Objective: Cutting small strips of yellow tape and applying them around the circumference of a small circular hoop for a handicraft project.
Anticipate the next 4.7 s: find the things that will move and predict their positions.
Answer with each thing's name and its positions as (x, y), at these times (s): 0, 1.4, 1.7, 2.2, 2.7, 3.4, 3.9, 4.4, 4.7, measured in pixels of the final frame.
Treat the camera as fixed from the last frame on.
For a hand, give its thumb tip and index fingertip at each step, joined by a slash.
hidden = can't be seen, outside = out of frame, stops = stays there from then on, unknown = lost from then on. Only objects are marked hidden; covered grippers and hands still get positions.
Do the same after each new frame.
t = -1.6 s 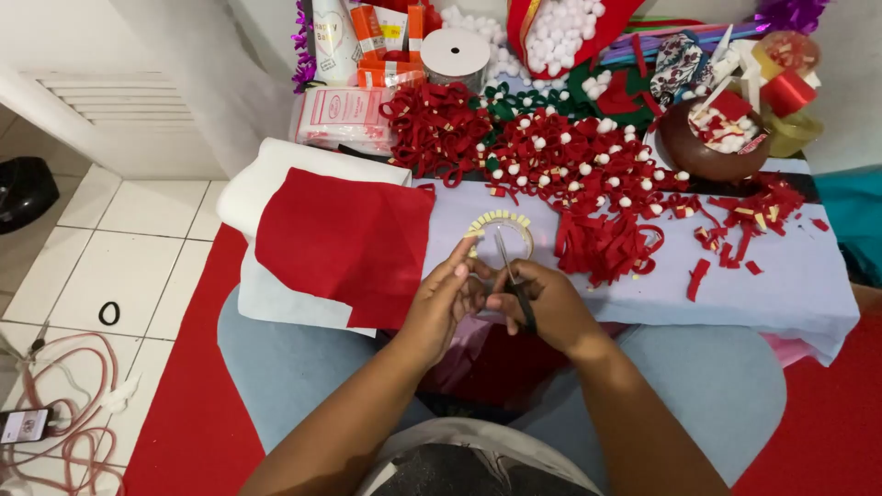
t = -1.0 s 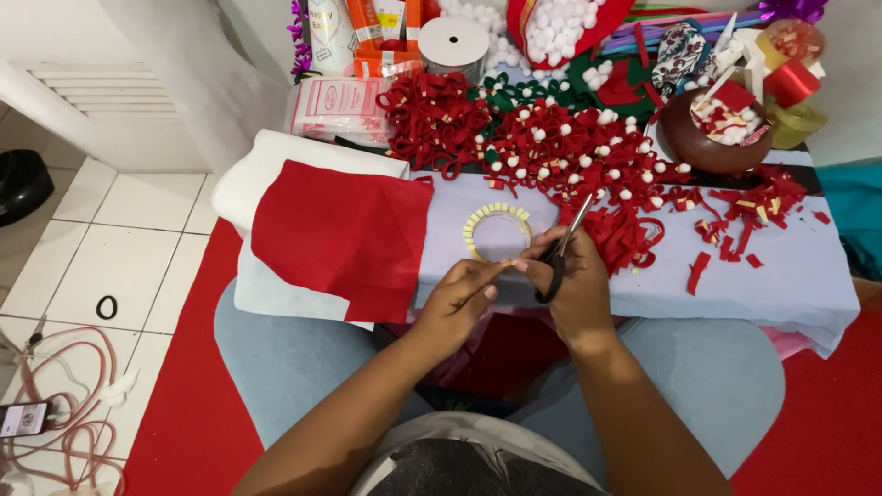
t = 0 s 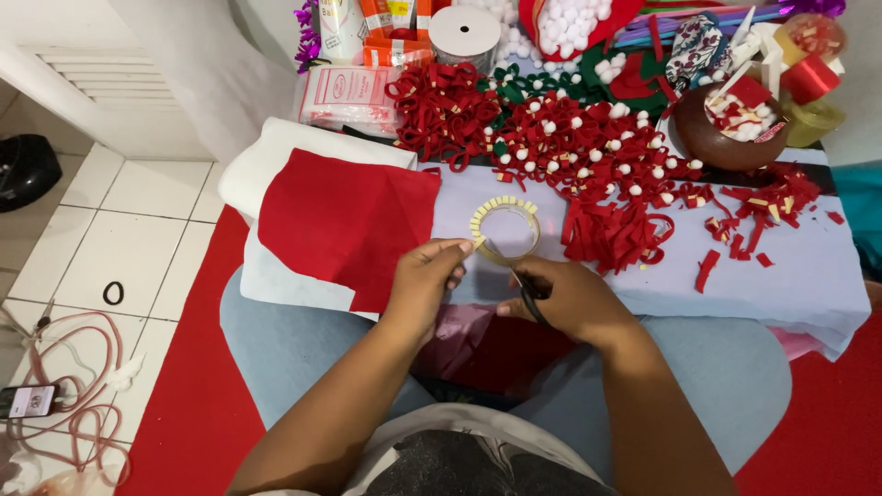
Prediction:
black-handled scissors: (521, 285) (515, 288) (515, 280) (508, 283) (507, 283) (494, 288) (494, 289) (544, 297) (537, 255)
left hand: (467, 247)/(473, 246) (470, 256)/(473, 249) (462, 252)/(465, 246) (466, 236)/(449, 205) (474, 231)/(450, 197) (484, 232)/(447, 192) (486, 240)/(448, 192) (459, 232)/(459, 221) (475, 235)/(477, 239)
right hand: (504, 311)/(513, 287) (506, 313)/(514, 302) (503, 308)/(515, 301) (500, 304)/(513, 297) (503, 303)/(513, 300) (490, 302)/(501, 292) (488, 304)/(502, 293) (541, 308)/(522, 301) (512, 263)/(521, 246)

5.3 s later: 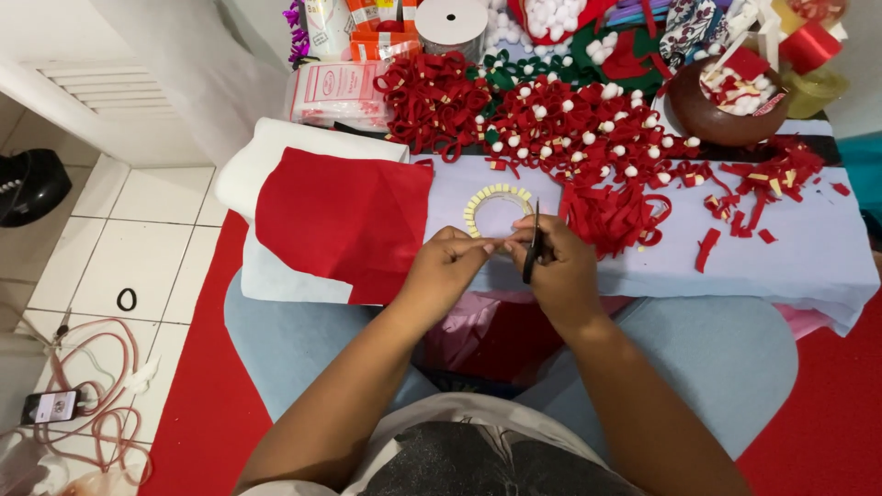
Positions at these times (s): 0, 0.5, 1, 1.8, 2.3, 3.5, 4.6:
black-handled scissors: (533, 242) (537, 249) (536, 249) (528, 244) (515, 258) (510, 266) (590, 245)
left hand: (490, 250)/(496, 239) (483, 255)/(488, 242) (487, 258)/(488, 250) (460, 247)/(465, 245) (455, 243)/(459, 243) (460, 241)/(459, 243) (469, 229)/(488, 247)
right hand: (505, 246)/(515, 227) (507, 250)/(522, 238) (500, 251)/(518, 239) (519, 262)/(517, 232) (505, 258)/(502, 242) (502, 259)/(496, 247) (546, 227)/(578, 216)

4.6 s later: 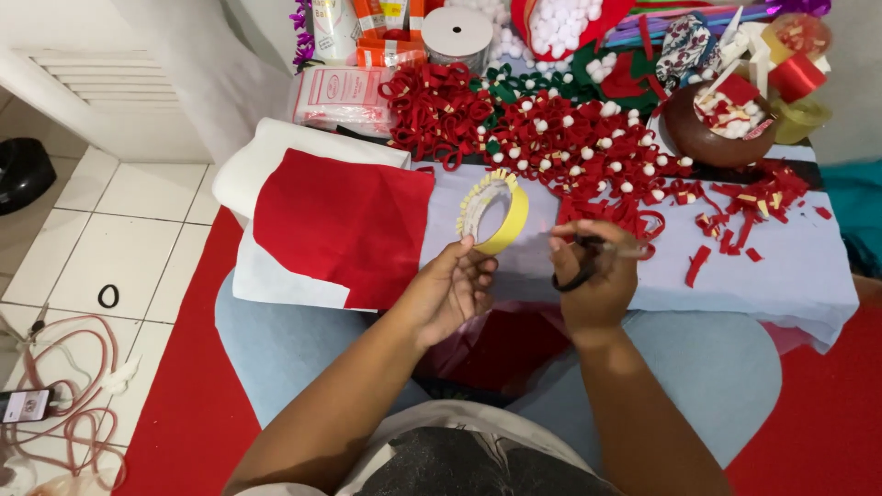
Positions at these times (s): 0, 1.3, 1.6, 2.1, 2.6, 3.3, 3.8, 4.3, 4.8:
black-handled scissors: (590, 255) (576, 263) (574, 261) (570, 267) (554, 270) (571, 267) (566, 265) (565, 259) (544, 269)
yellow tape roll with tabs around its rim: (492, 212) (491, 254) (492, 255) (495, 261) (492, 267) stops
left hand: (472, 235)/(489, 253) (464, 249)/(453, 270) (466, 251)/(455, 270) (464, 271)/(454, 293) (463, 274)/(457, 295) (464, 273)/(460, 291) (457, 278)/(454, 294) (466, 272)/(462, 293) (464, 274)/(456, 294)
right hand: (547, 236)/(579, 226) (524, 269)/(549, 257) (523, 266)/(548, 252) (525, 253)/(551, 242) (533, 258)/(529, 243) (522, 264)/(549, 242) (523, 261)/(543, 244) (527, 250)/(547, 243) (525, 256)/(537, 240)

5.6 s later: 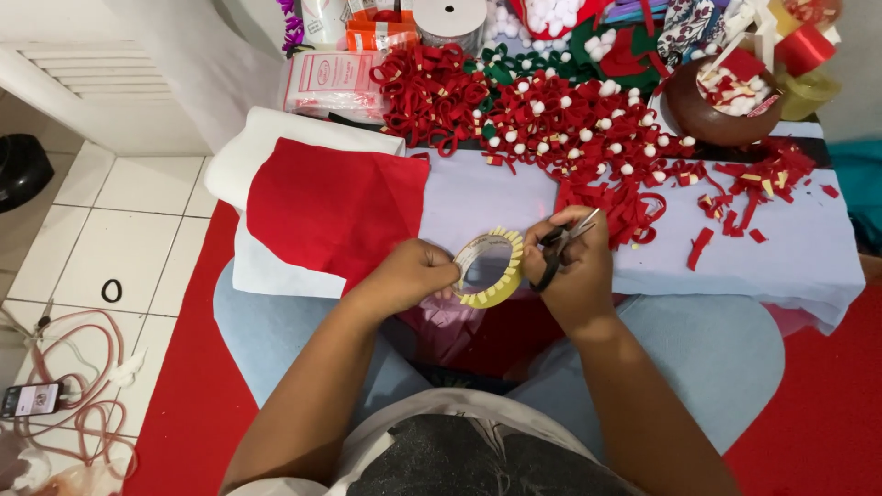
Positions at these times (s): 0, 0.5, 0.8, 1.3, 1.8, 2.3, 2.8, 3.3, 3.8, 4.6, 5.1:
black-handled scissors: (560, 244) (570, 230) (580, 232) (571, 234) (564, 238) (559, 263) (562, 255) (567, 251) (571, 243) (580, 222) (561, 228)
yellow tape roll with tabs around its rim: (489, 267) (490, 267) (485, 266) (488, 266) (483, 266) (477, 255) (477, 255) (480, 256) (488, 262) (498, 286) (516, 326)
left hand: (463, 271)/(457, 291) (458, 273)/(456, 292) (456, 272)/(452, 290) (456, 270)/(450, 289) (457, 265)/(451, 276) (447, 238)/(431, 253) (447, 240)/(429, 253) (451, 248)/(433, 255) (458, 265)/(441, 271) (463, 284)/(449, 288) (487, 310)/(476, 315)
right hand: (524, 246)/(556, 222) (524, 240)/(561, 211) (533, 240)/(564, 218) (518, 245)/(544, 221) (512, 256)/(538, 232) (512, 255)/(536, 244) (514, 251)/(539, 244) (513, 250)/(545, 236) (525, 237)/(554, 229) (531, 232)/(567, 218) (517, 245)/(549, 223)

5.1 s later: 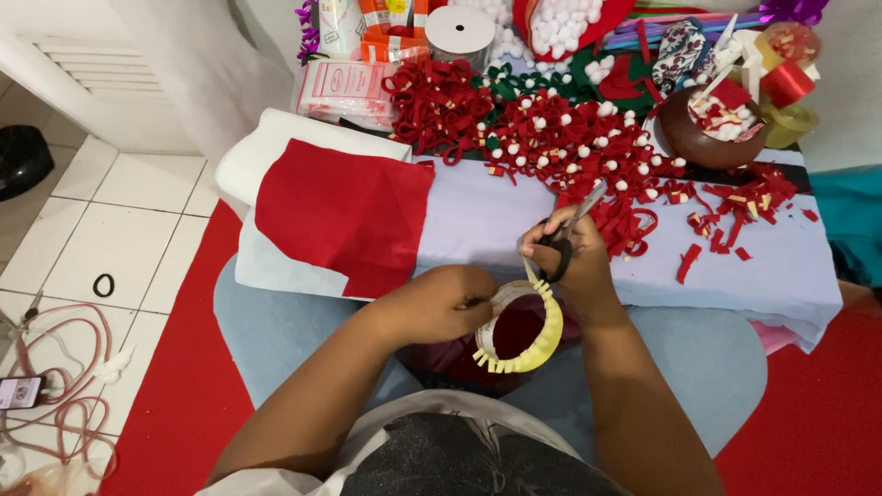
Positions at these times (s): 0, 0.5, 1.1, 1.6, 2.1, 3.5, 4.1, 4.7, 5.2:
black-handled scissors: (562, 237) (591, 222) (613, 232) (595, 238) (599, 233) (580, 246) (567, 231) (558, 232) (554, 221)
yellow tape roll with tabs around its rim: (518, 327) (503, 322) (483, 231) (487, 217) (487, 217) (509, 242) (519, 243) (500, 230) (495, 225)
strip of yellow tape: (531, 270) (540, 264) (547, 239) (539, 244) hidden (521, 188) (534, 194) (537, 191) (534, 183)
left hand: (491, 310)/(479, 315) (494, 294)/(491, 290) (509, 214)/(512, 219) (459, 159)/(488, 137) (537, 260)/(549, 249) (509, 194)/(524, 168) (519, 184)/(537, 168) (526, 189)/(547, 171) (519, 182)/(545, 160)
right hand: (520, 251)/(551, 231) (548, 231)/(575, 213) (572, 237)/(592, 221) (557, 244)/(570, 223) (562, 239)/(574, 220) (549, 276)/(569, 217) (563, 259)/(566, 207) (554, 243)/(558, 210) (563, 232)/(556, 205)

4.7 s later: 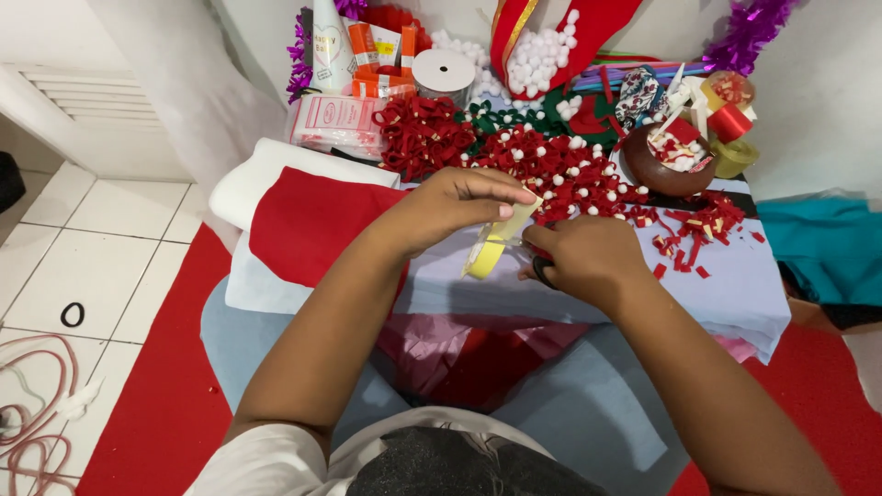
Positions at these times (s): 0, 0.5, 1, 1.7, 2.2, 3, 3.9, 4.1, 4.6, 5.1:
black-handled scissors: (533, 258) (530, 248) (527, 245) (551, 243) (569, 231) (555, 253) (516, 269) (519, 261) (510, 269) (543, 262)
strip of yellow tape: (517, 218) (513, 211) (511, 208) (530, 205) (529, 199) (542, 220) (439, 192) (441, 196) (449, 203) (474, 223)
left hand: (507, 216)/(524, 201) (501, 210)/(522, 191) (497, 199)/(524, 185) (498, 204)/(530, 191) (498, 204)/(527, 184) (539, 223)/(548, 210) (437, 205)/(438, 168) (441, 209)/(439, 171) (446, 215)/(444, 178) (471, 232)/(466, 192)
right hand: (531, 268)/(532, 238) (538, 257)/(530, 233) (552, 257)/(532, 231) (554, 254)/(549, 223) (527, 243)/(543, 222) (524, 245)/(538, 236) (508, 275)/(504, 249) (506, 266)/(508, 234) (493, 277)/(495, 249) (506, 267)/(522, 245)

